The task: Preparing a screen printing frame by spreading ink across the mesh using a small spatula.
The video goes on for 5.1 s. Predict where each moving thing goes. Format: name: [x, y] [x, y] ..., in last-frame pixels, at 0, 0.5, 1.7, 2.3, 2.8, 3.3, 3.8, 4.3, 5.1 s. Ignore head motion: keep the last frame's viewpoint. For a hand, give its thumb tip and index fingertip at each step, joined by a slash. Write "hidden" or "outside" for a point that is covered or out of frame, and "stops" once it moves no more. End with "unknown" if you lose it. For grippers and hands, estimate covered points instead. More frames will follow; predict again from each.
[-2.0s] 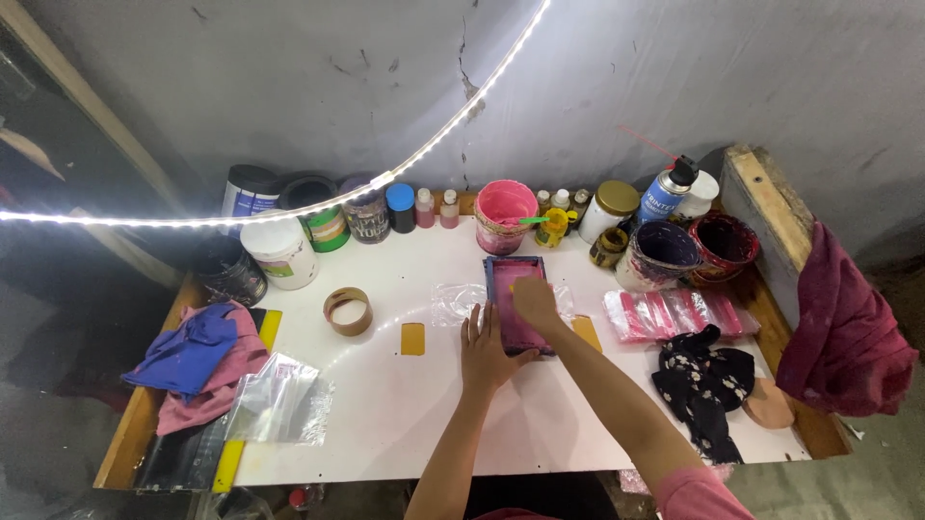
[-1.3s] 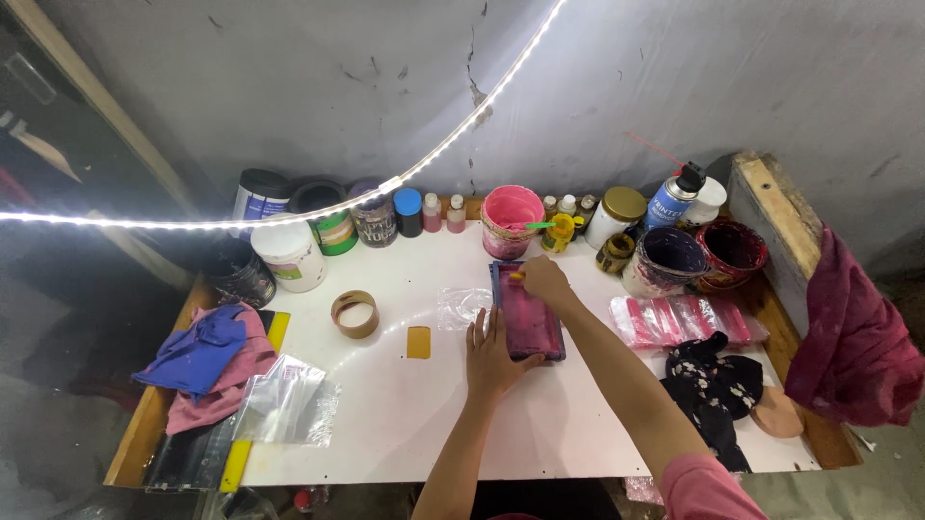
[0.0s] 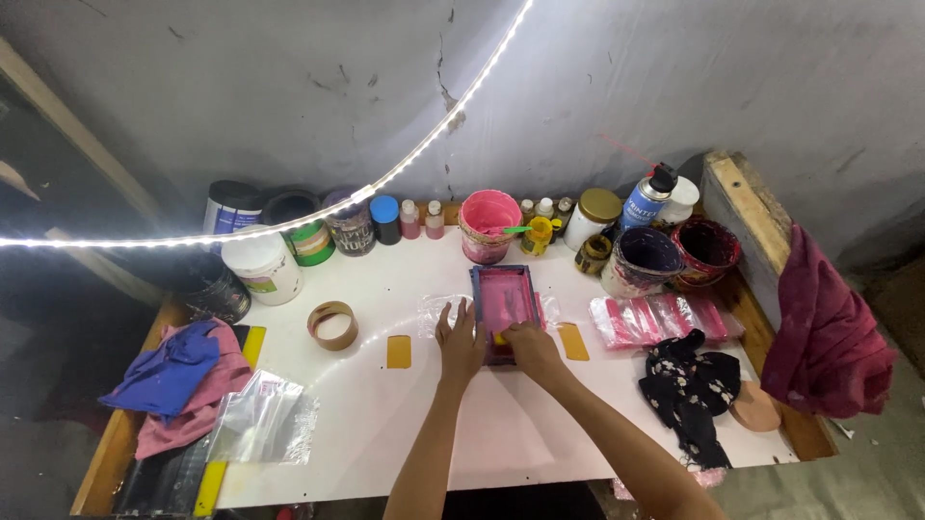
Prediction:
small yellow spatula: [502, 338] [501, 330] [509, 339] [512, 311] [514, 290] [516, 286] [500, 276] [496, 314] [514, 318]
right hand: [512, 348]/[506, 342] [508, 333]/[508, 336] [521, 347]/[513, 341] [519, 309]/[523, 315] [516, 296]/[523, 299] [512, 288]/[524, 298] [506, 277]/[511, 281] [506, 317]/[497, 315] [518, 315]/[505, 315]

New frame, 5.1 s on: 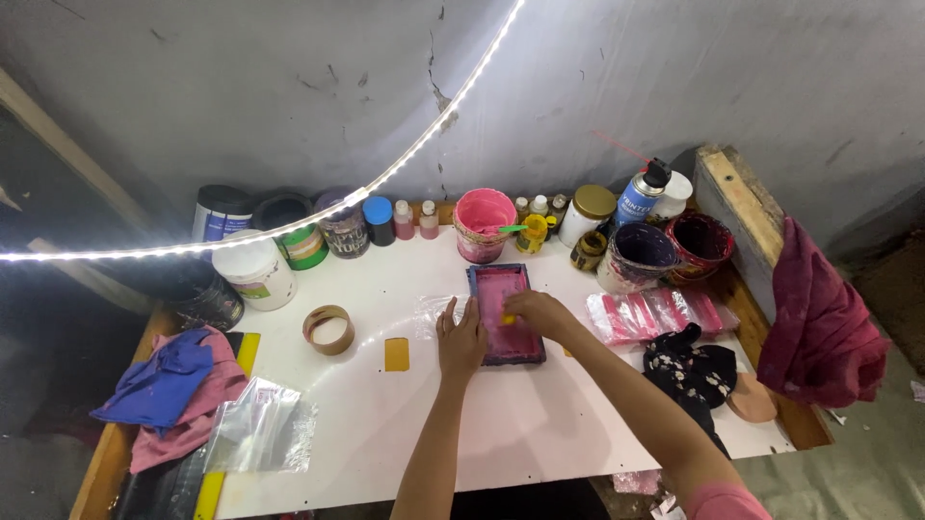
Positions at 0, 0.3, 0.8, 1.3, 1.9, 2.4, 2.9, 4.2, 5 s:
small yellow spatula: [510, 318] [514, 320] [501, 311] [501, 274] [504, 313] [511, 333] [504, 291] [497, 305] [486, 287]
right hand: [513, 315]/[501, 314] [524, 314]/[510, 318] [510, 305]/[496, 307] [507, 275]/[500, 277] [514, 314]/[506, 314] [526, 339]/[517, 338] [511, 288]/[504, 290] [506, 304]/[499, 305] [488, 290]/[492, 293]

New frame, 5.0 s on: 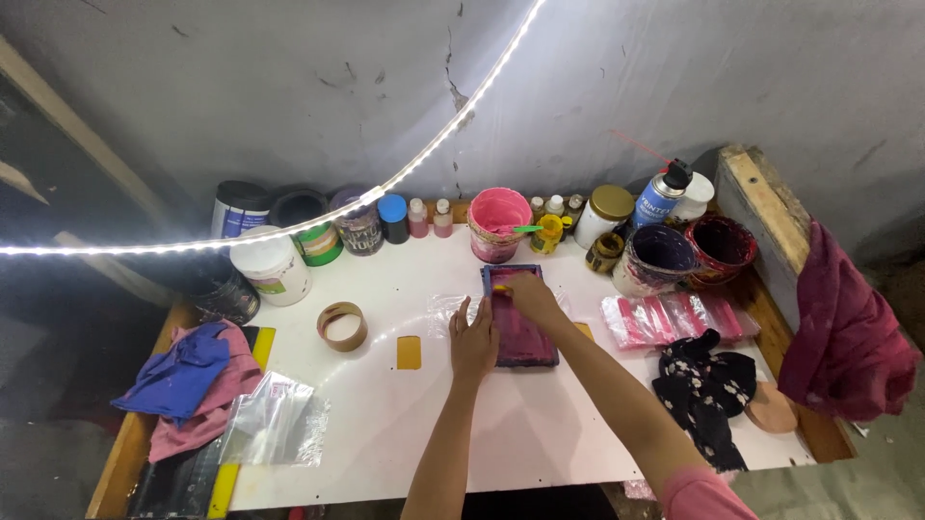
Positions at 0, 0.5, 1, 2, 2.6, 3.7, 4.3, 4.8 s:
small yellow spatula: [500, 287] [509, 338] [513, 278] [528, 296] [525, 285] [508, 274] [507, 325] [519, 297]
right hand: [503, 290]/[506, 293] [516, 337]/[511, 338] [520, 280]/[511, 281] [531, 303]/[538, 306] [522, 286]/[535, 290] [509, 278]/[515, 279] [517, 322]/[508, 325] [525, 301]/[517, 301]

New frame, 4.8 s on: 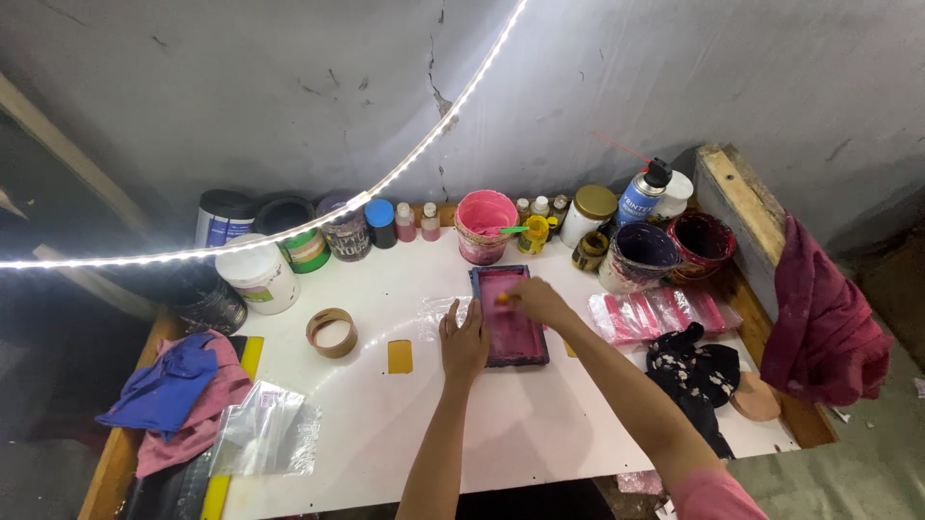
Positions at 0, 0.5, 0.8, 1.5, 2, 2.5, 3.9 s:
small yellow spatula: [506, 298] [507, 295] [510, 326] [515, 353] [522, 353] [522, 353] [483, 358]
screen printing frame with pink mesh: [509, 315] [507, 315] [506, 316] [509, 315] [507, 312] [507, 313] [473, 314]
left hand: [484, 324]/[479, 302] [482, 326]/[477, 302] [481, 326]/[476, 303] [482, 321]/[477, 301] [494, 337]/[474, 324] [489, 334]/[479, 324] [450, 337]/[440, 327]
right hand: [511, 302]/[504, 302] [515, 295]/[506, 297] [521, 328]/[512, 328] [520, 357]/[517, 351] [549, 330]/[549, 315] stops

